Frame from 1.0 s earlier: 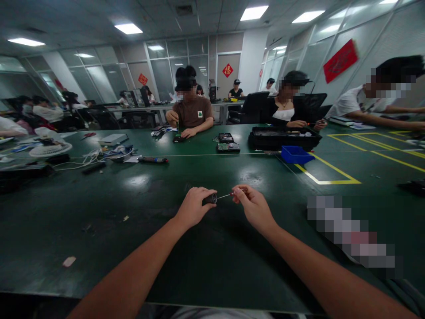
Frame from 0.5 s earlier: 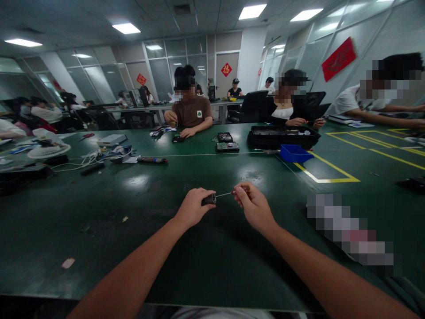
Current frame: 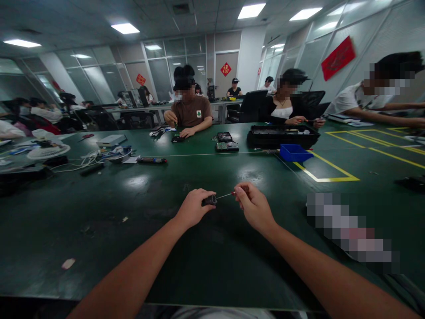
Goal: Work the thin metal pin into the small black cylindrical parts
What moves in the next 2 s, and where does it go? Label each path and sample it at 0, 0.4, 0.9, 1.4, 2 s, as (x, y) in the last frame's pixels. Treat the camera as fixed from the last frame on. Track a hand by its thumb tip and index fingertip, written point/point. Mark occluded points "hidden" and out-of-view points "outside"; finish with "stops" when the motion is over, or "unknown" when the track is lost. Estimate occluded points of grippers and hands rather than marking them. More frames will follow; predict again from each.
thin metal pin tool with red handle: (229, 194) (231, 195) (231, 189) stops
black cylindrical part with silver rim: (210, 200) (210, 200) (204, 191) (211, 199) (197, 187)
left hand: (214, 206)/(217, 194) (214, 205)/(216, 193) (208, 193)/(208, 183) (216, 201)/(216, 197) (205, 188)/(206, 184)

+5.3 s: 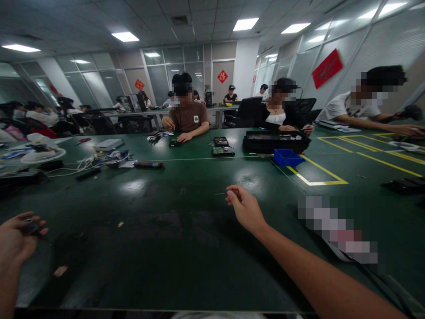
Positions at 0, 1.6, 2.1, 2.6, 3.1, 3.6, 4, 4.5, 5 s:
thin metal pin tool with red handle: (224, 193) (223, 194) (219, 201) (223, 218) (223, 194) (223, 194) (222, 196) (224, 199) (224, 199)
black cylindrical part with silver rim: (31, 229) (47, 219) (167, 205) (208, 198) (205, 196) (206, 197) (206, 198) stops
left hand: (33, 223)/(28, 217) (51, 218)/(53, 213) (169, 202)/(177, 196) (209, 204)/(214, 191) (209, 201)/(210, 191) (210, 204)/(212, 192) stops
right hand: (230, 192)/(226, 190) (227, 193)/(225, 191) (224, 196)/(221, 197) (224, 195)/(225, 204) (233, 187)/(230, 189) (229, 190)/(232, 198) (227, 194)/(230, 199) (229, 192)/(225, 191) (230, 193)/(226, 192)

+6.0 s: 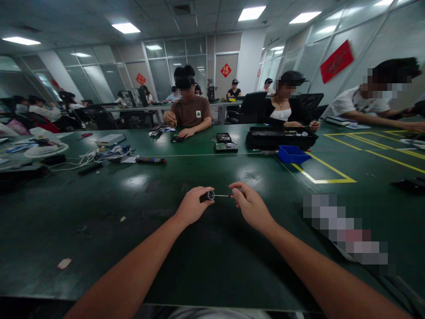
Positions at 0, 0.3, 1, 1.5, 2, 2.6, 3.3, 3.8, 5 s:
right hand: (234, 189)/(228, 187) (234, 187)/(228, 190) (238, 182)/(237, 190) (237, 183)/(235, 187) (233, 189)/(231, 192) (234, 189)/(229, 191) (237, 182)/(236, 186) (234, 185)/(233, 188) (238, 186)/(236, 189)

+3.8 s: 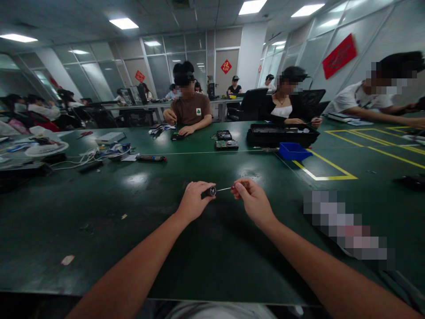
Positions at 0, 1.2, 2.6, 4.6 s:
black cylindrical part with silver rim: (210, 191) (211, 193) (202, 182) hidden
left hand: (214, 197)/(216, 186) (215, 199)/(217, 187) (209, 184)/(209, 184) unknown

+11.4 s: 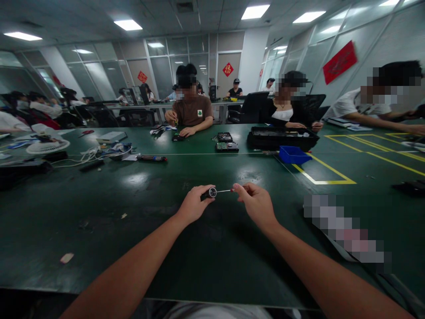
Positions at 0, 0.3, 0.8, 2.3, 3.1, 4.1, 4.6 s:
right hand: (235, 184)/(235, 193) (233, 191)/(230, 192) (232, 188)/(230, 191) (239, 182)/(237, 186) (234, 185)/(234, 191) (239, 182)/(237, 185) (240, 181)/(238, 185)

